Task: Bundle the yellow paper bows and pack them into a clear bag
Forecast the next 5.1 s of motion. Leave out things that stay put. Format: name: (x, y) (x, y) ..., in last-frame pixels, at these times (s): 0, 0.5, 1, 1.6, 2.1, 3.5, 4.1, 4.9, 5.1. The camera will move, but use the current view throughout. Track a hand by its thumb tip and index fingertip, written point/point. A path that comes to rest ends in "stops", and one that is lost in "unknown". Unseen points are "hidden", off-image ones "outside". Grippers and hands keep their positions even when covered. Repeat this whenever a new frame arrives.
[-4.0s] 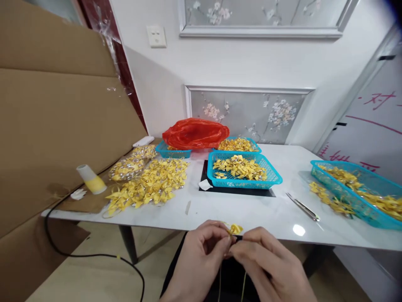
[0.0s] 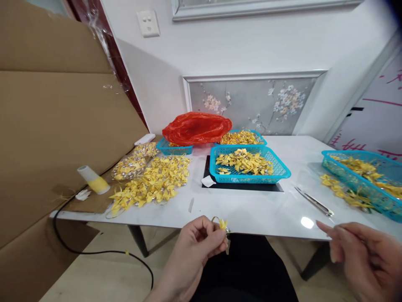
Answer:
yellow bow with silver bell and cord loop: (224, 227) (221, 227) (216, 214) (237, 226) (239, 225) (243, 227) (242, 224) (246, 230) (247, 230)
metal thread snips: (315, 202) (315, 202) (315, 202) (308, 197) (294, 222) (274, 256) (293, 268) (253, 247) (253, 245)
left hand: (227, 228)/(213, 240) (225, 232)/(212, 237) (221, 219)/(216, 224) (236, 236)/(240, 222) (237, 237)/(241, 223) (235, 238)/(245, 230) (229, 236)/(244, 228) (231, 237)/(244, 233) (232, 236)/(245, 232)

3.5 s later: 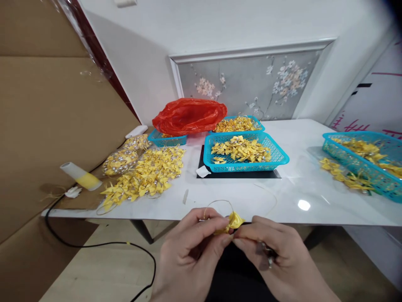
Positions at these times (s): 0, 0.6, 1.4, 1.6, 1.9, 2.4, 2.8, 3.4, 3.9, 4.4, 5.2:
yellow bow with silver bell and cord loop: (234, 221) (233, 219) (237, 225) (237, 225) (239, 225) (240, 226) (228, 214) (228, 220) (226, 242) (215, 230) (217, 246)
metal thread snips: (266, 253) (286, 267) (244, 243) (244, 241) (243, 240) (242, 238) (284, 184) (295, 191) stops
left hand: (225, 234)/(235, 226) (219, 232)/(234, 223) (221, 232)/(234, 229) (222, 232)/(235, 229) (222, 234)/(236, 229) (224, 234)/(237, 231) (222, 226)/(228, 215) (224, 218)/(225, 215) (219, 226)/(216, 204) (208, 230)/(206, 212) (216, 252)/(223, 252)
right hand: (243, 240)/(236, 250) (247, 242)/(243, 254) (257, 242)/(250, 258) (255, 241)/(250, 257) (253, 238)/(251, 258) (248, 236)/(251, 261) (283, 193)/(276, 186) (245, 224)/(231, 202) (237, 240)/(227, 239) (224, 227)/(225, 242) (227, 229)/(230, 249)

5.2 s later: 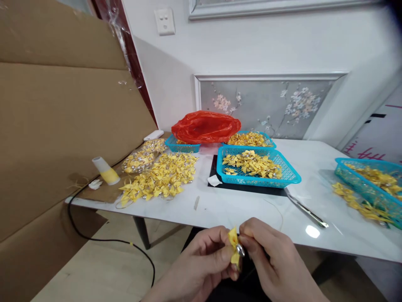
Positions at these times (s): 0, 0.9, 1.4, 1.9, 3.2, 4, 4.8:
yellow bow with silver bell and cord loop: (236, 247) (237, 248) (243, 232) (241, 238) (210, 235) (212, 248) (224, 254)
left hand: (237, 250)/(242, 253) (237, 227)/(235, 252) (237, 227)/(240, 241) (240, 240)/(236, 260) (205, 234)/(204, 254) (207, 241)/(204, 261) (193, 219)/(202, 213)
right hand: (244, 233)/(245, 254) (239, 229)/(240, 249) (251, 220)/(246, 236) (250, 226)/(246, 244) (220, 226)/(219, 232) (239, 229)/(230, 229) (207, 210)/(203, 222)

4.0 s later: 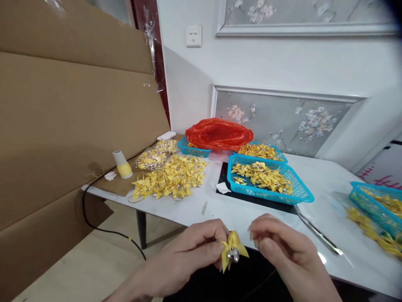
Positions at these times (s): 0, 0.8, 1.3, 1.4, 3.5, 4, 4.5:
yellow bow with silver bell and cord loop: (233, 249) (240, 259) (220, 243) (214, 242) hidden hidden hidden
left hand: (229, 242)/(224, 261) (211, 219)/(218, 215) (224, 251)/(217, 238) (216, 246)/(212, 241) unknown
right hand: (258, 236)/(249, 234) (225, 212)/(218, 224) (214, 202)/(210, 206) (208, 206)/(206, 206) (276, 201)/(269, 201) unknown

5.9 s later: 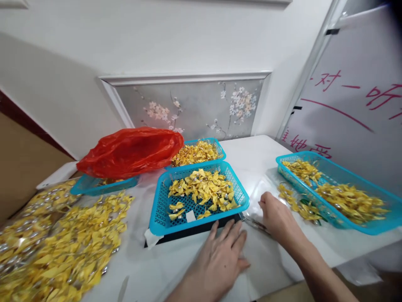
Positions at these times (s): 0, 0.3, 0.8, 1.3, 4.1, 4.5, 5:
clear plastic bag: (261, 198) (262, 197) (253, 196) (250, 193) hidden hidden hidden
left hand: (252, 262)/(250, 234) (226, 252)/(230, 228) (208, 262)/(213, 234) (215, 276)/(224, 248) outside outside outside
right hand: (260, 202)/(261, 207) (239, 179)/(240, 176) (219, 188)/(220, 184) (251, 211)/(249, 210) outside outside outside

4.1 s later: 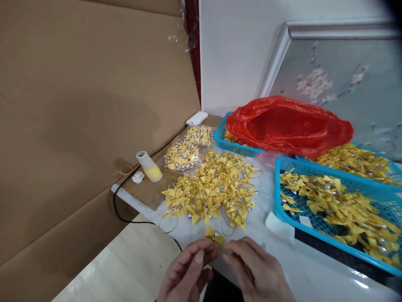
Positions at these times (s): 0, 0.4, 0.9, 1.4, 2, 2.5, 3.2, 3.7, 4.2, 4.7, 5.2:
small bunch of yellow bows: (215, 237) (207, 246) (214, 236) (211, 235) (235, 240) (226, 253) (226, 256) (229, 257) (231, 256) (226, 255) (223, 239)
yellow bow with silver bell and cord loop: hidden hidden hidden hidden hidden (248, 205) (245, 228) (251, 245) (249, 243) (251, 246) (229, 231)
left hand: (204, 253)/(205, 243) (210, 251)/(204, 240) (207, 242)/(203, 231) (210, 240)/(207, 229) (223, 246)/(222, 233) (219, 243)/(220, 233) (224, 251)/(226, 235) (226, 247)/(227, 235) (226, 246)/(227, 232) (216, 240)/(221, 229) (223, 245)/(223, 233)
right hand: (227, 253)/(220, 254) (236, 238)/(227, 242) (225, 252)/(213, 259) (243, 229)/(242, 225) (251, 258)/(231, 254) (259, 218)/(249, 206) (242, 235)/(237, 242) (268, 235)/(260, 233) (263, 235)/(259, 241) (264, 243)/(242, 246) (234, 264)/(220, 269)

